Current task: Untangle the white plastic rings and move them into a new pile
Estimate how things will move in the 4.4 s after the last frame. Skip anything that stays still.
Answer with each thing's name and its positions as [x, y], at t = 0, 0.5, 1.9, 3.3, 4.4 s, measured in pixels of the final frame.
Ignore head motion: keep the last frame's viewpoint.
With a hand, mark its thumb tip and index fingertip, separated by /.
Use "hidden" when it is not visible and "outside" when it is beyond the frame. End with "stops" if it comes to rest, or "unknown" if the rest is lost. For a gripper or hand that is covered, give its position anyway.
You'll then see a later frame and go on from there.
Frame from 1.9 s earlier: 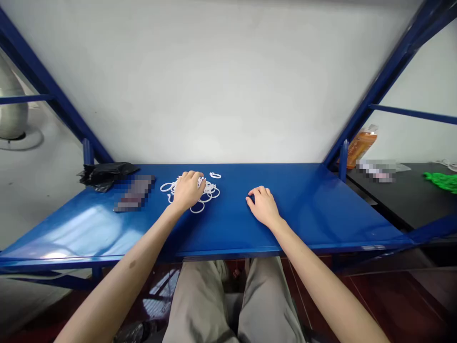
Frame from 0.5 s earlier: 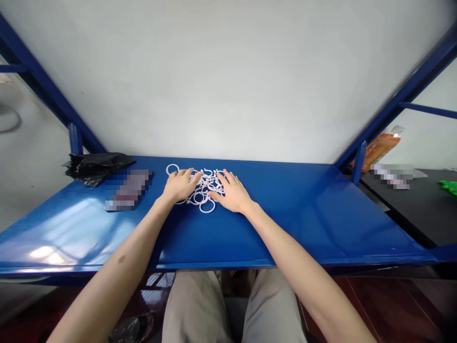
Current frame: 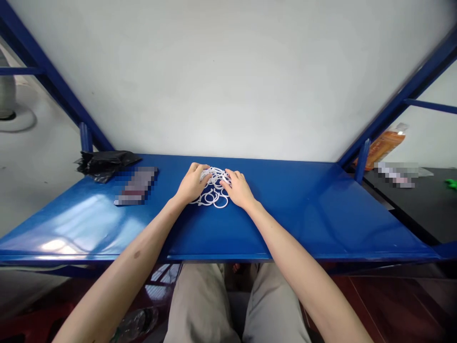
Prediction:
tangle of white plastic rings: [213, 186] [216, 189] [215, 195] stops
left hand: [210, 174]/[210, 168] [214, 182]/[213, 172] [209, 173]/[207, 175] [237, 191]/[244, 182] [239, 191]/[241, 193]
right hand: [221, 181]/[224, 169] [246, 180]/[246, 173] [261, 189]/[260, 192] [249, 190]/[241, 191] [246, 194]/[246, 197]

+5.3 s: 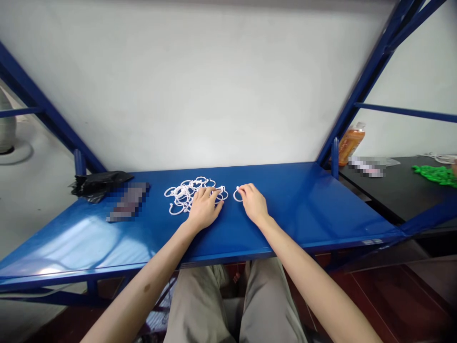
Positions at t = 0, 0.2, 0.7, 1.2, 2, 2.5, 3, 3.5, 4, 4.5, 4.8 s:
white plastic ring: [239, 194] [256, 191] stops
white plastic ring: hidden hidden [222, 194] [227, 198] [227, 201] [228, 203] [228, 202] [260, 187] stops
left hand: [222, 199]/[223, 191] [220, 200]/[220, 197] [219, 199]/[217, 202] [231, 204]/[231, 205] [223, 197]/[225, 194] [225, 200]/[228, 197] [226, 200]/[228, 197] [219, 200]/[220, 199] [220, 197]/[220, 197] [232, 205]/[228, 204] [224, 198]/[224, 194]
right hand: [240, 189]/[238, 191] [259, 187]/[257, 188] [250, 189]/[248, 191] [232, 198]/[232, 197] [230, 201]/[230, 197] [231, 200]/[229, 203] [231, 200]/[228, 201] [263, 183]/[260, 181] [260, 184]/[260, 182] [232, 196]/[229, 197] [232, 199]/[229, 199]

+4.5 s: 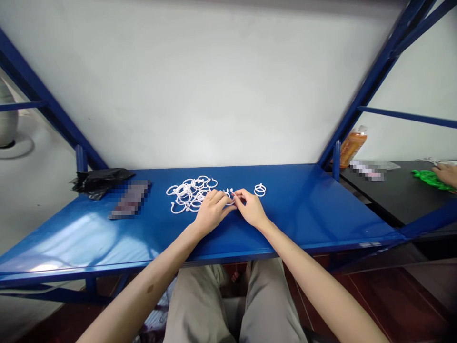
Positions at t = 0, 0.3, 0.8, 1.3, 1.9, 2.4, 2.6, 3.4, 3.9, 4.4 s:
white plastic ring: [230, 197] [229, 200] [228, 203] [263, 184] [264, 187] [265, 189] [265, 189] hidden hidden hidden
white plastic ring: hidden hidden hidden [224, 197] [231, 196] [233, 199] [231, 201] [271, 183] [270, 187] [269, 187]
left hand: [235, 205]/[230, 204] [226, 198]/[227, 194] [225, 200]/[225, 204] [225, 202]/[224, 198] [229, 201]/[231, 201] [231, 200]/[231, 193] [227, 197]/[228, 195] [208, 194]/[210, 190] [209, 192]/[213, 190] [209, 188]/[216, 185]
right hand: [234, 196]/[232, 197] [235, 199]/[232, 199] [232, 203]/[230, 209] [267, 185]/[264, 186] [248, 188]/[245, 191] [238, 196]/[237, 195] [236, 198]/[234, 199] [273, 181]/[271, 180] stops

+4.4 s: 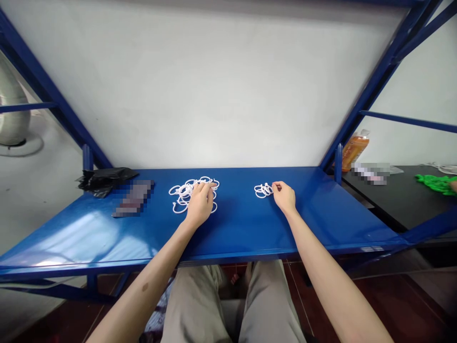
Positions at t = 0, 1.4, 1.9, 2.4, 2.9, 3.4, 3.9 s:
white plastic ring: hidden [234, 201] [237, 201] [233, 208] [270, 180] [267, 187] hidden
left hand: [211, 189]/[217, 185] [229, 205]/[230, 190] [229, 200]/[228, 196] [228, 199]/[232, 204] [227, 201]/[228, 199] [229, 204]/[224, 199] [229, 203]/[225, 194]
right hand: [275, 185]/[271, 185] [238, 198]/[233, 197] [241, 196]/[237, 195] [234, 203]/[231, 206] [268, 181]/[267, 184] stops

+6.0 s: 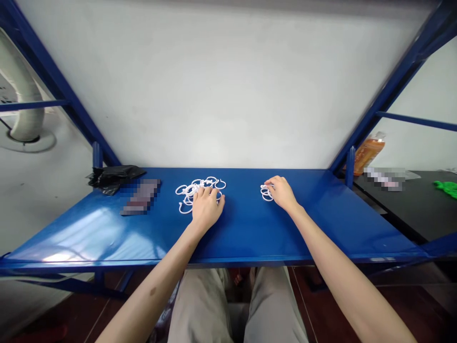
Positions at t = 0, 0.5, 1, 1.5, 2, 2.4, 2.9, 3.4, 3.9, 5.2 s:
white plastic ring: hidden [220, 185] [236, 191] [238, 196] [238, 201] [260, 183] hidden hidden hidden hidden
white plastic ring: hidden hidden hidden hidden hidden [216, 209] [216, 209] [216, 209] [226, 209] [235, 203]
left hand: [223, 195]/[221, 192] [231, 191]/[226, 189] [236, 194]/[236, 197] [234, 193]/[236, 192] [234, 196]/[236, 199] [215, 189]/[221, 188] [209, 192]/[215, 190] [211, 196]/[219, 196] [227, 202]/[228, 204] [232, 196]/[234, 196]
right hand: [268, 184]/[264, 185] [270, 185]/[264, 186] [243, 192]/[240, 189] [243, 195]/[240, 192] [241, 200]/[239, 202] [261, 186]/[257, 187] [263, 191]/[257, 190] [262, 191]/[257, 191] [242, 201]/[237, 201] [238, 202]/[236, 202]

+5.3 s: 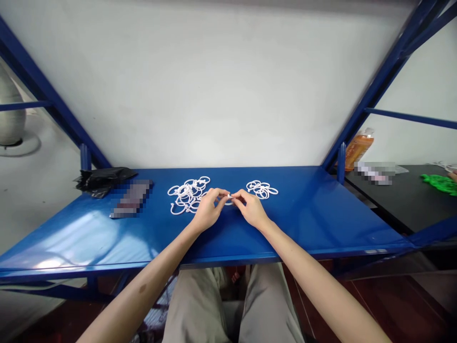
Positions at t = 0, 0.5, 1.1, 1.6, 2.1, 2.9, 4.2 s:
white plastic ring: [229, 199] [231, 196] [259, 189] hidden hidden hidden hidden
white plastic ring: hidden hidden [208, 196] [226, 191] [234, 204] [264, 188] hidden
left hand: [226, 197]/[229, 196] [225, 198]/[229, 195] [212, 199]/[210, 199] [224, 197]/[226, 197] [231, 201]/[231, 201] [203, 201]/[212, 196] [217, 199]/[220, 198]
right hand: [232, 199]/[230, 199] [237, 197]/[234, 197] [255, 190]/[253, 192] [248, 192]/[247, 192] [235, 200]/[238, 201] [261, 187]/[260, 188] [247, 195]/[243, 193]

